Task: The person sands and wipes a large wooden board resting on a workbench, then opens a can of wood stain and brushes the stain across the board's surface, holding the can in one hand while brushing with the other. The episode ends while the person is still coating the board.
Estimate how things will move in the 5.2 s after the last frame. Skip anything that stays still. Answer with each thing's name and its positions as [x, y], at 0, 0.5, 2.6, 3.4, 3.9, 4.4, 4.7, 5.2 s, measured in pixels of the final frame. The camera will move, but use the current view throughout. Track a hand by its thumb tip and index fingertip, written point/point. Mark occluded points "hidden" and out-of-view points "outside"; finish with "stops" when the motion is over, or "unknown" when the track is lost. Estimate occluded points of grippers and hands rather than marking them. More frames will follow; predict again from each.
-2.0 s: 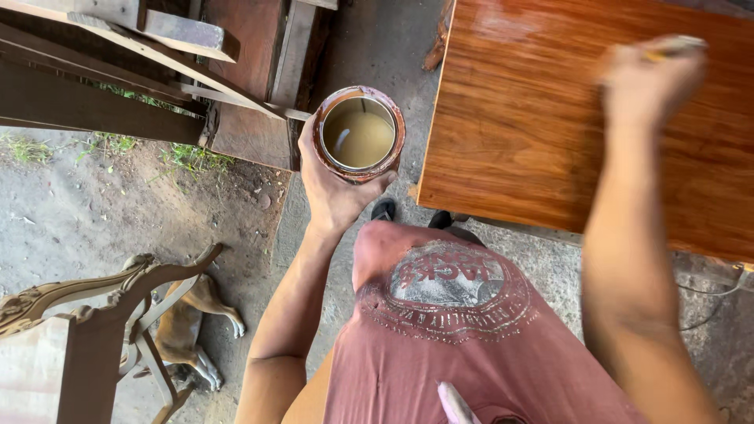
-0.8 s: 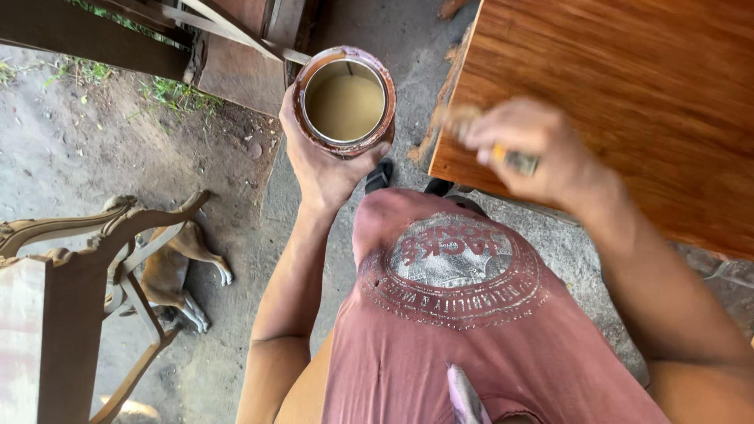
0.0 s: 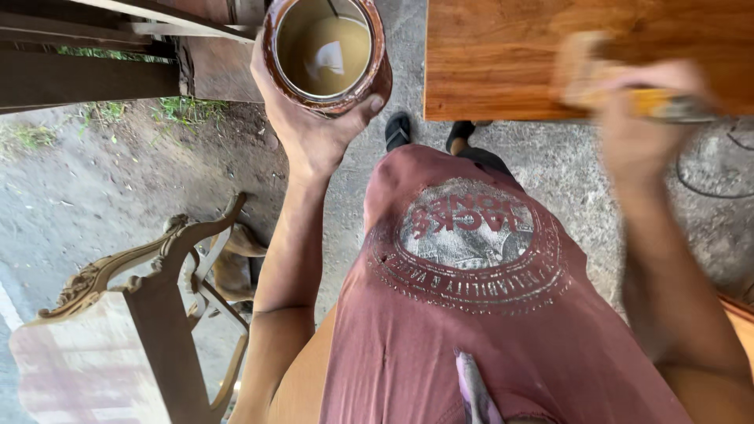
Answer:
open can of wood stain: [326, 52] [319, 53] [680, 95] [627, 153] [558, 200] [751, 210] outside outside
yellow-handled paintbrush: [630, 97] hidden hidden outside outside outside outside outside
left hand: [379, 101]/[273, 30] [373, 109]/[271, 37] [724, 148]/[618, 73] [667, 193]/[569, 135] [581, 237]/[524, 178] [740, 251]/[749, 174] outside outside
right hand: [601, 84]/[604, 83] outside outside outside outside outside outside outside

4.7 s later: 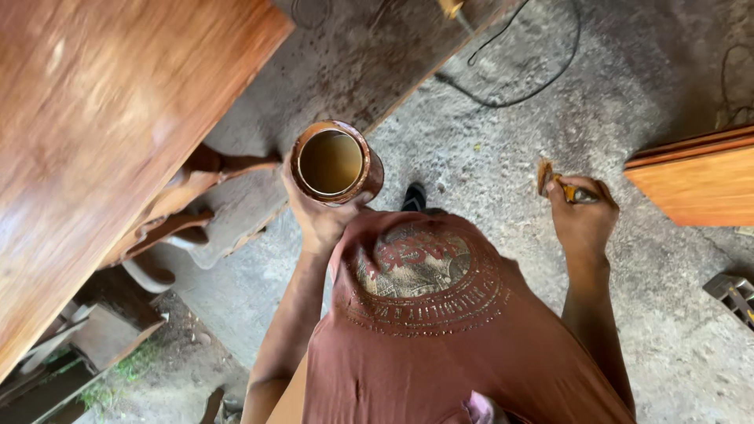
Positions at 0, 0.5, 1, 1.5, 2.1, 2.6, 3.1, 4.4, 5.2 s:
open can of wood stain: [335, 164] [416, 38] outside outside outside outside outside outside outside
yellow-handled paintbrush: [565, 188] [608, 179] [748, 153] outside outside outside outside outside outside
left hand: [367, 196]/[301, 146] [443, 75]/[383, 14] outside outside outside outside outside outside outside
right hand: [553, 183]/[564, 181] [600, 172]/[605, 177] [741, 151]/[753, 151] outside outside outside outside outside outside

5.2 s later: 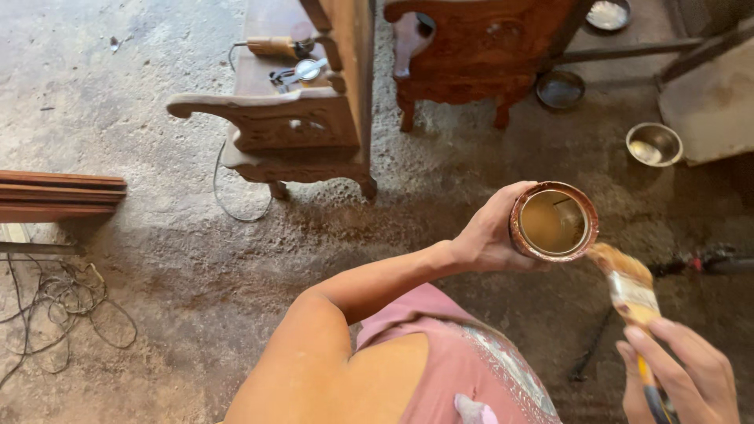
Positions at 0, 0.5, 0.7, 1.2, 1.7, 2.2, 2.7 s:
open can of wood stain: [553, 221] outside outside outside outside outside outside
yellow-handled paintbrush: [636, 320] outside outside outside outside outside outside
left hand: [544, 266]/[538, 186] outside outside outside outside outside outside
right hand: [626, 350]/[635, 336] outside outside outside outside outside outside

